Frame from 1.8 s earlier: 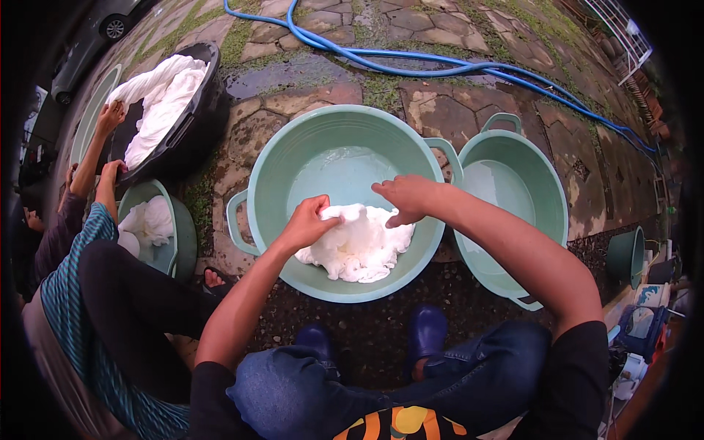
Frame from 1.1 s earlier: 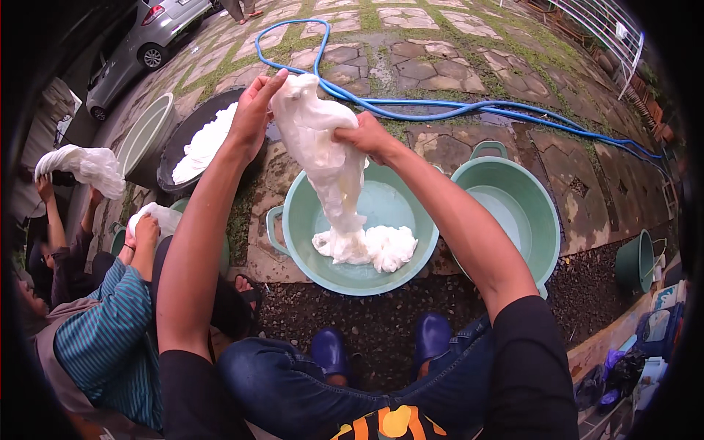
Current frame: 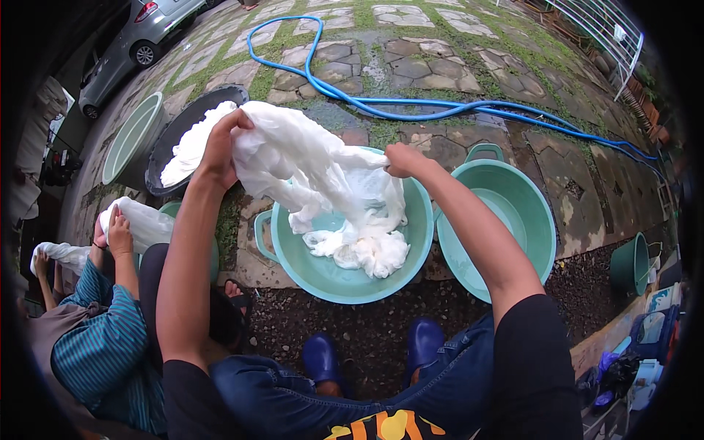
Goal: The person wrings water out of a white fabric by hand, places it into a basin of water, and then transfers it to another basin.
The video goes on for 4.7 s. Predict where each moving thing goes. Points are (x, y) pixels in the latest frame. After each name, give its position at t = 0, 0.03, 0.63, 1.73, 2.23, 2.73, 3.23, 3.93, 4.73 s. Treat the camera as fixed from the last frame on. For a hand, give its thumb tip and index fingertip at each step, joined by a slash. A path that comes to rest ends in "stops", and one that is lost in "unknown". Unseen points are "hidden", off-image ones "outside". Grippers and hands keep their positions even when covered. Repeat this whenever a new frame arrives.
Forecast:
white fabric: (324, 181) (330, 177) (295, 176) (319, 156) (307, 168) (339, 176) (366, 214) (339, 208) (305, 169)
left hand: (247, 120)/(259, 122) (246, 117)/(259, 118) (191, 111)/(215, 96) (292, 112)/(297, 100) (226, 107)/(228, 97) (260, 144)/(265, 154) (360, 202)/(359, 168) (328, 208)/(341, 180) (260, 136)/(259, 123)
right hand: (395, 166)/(392, 162) (395, 163)/(393, 158) (346, 195)/(346, 184) (361, 211)/(352, 174) (385, 187)/(375, 181) (384, 133)/(354, 116) (352, 170)/(345, 156) (352, 157)/(341, 149) (366, 172)/(359, 159)

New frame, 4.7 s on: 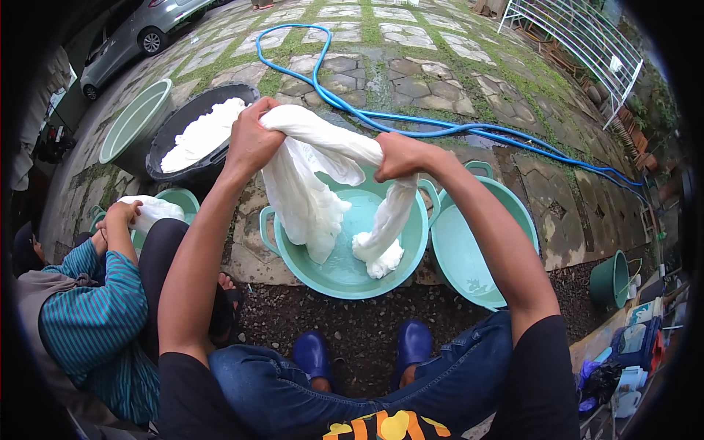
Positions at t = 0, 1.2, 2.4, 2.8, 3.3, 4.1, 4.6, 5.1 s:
white fabric: (324, 165) (367, 134) (339, 152) (354, 121) (372, 206) (340, 184) (350, 216) (367, 190)
left hand: (287, 129)/(287, 117) (382, 178)/(397, 136) (319, 69)/(319, 42) outside (374, 201)/(388, 143) (353, 119)/(352, 91) (324, 173)/(333, 129) (328, 206)/(393, 188)

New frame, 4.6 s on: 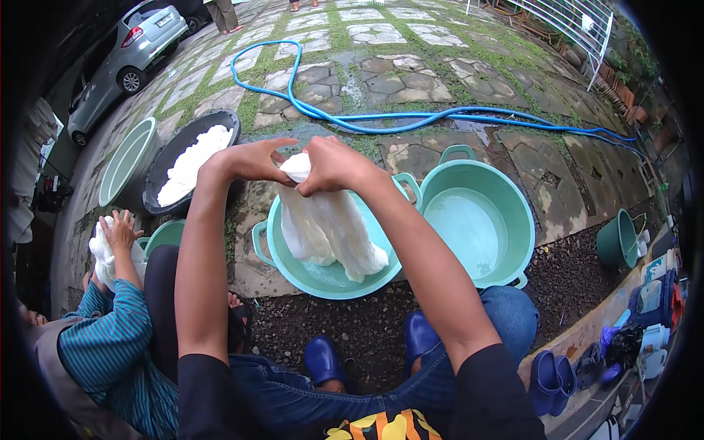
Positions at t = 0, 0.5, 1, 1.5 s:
white fabric: (324, 220) (337, 192) (314, 223) (326, 213)
left hand: (292, 184)/(297, 141) (303, 214)/(365, 186) (312, 190)/(319, 189) (338, 208)/(347, 193)
right hand: (307, 191)/(314, 170) (325, 164)/(335, 155) (344, 248)/(364, 187) (338, 245)/(329, 227)

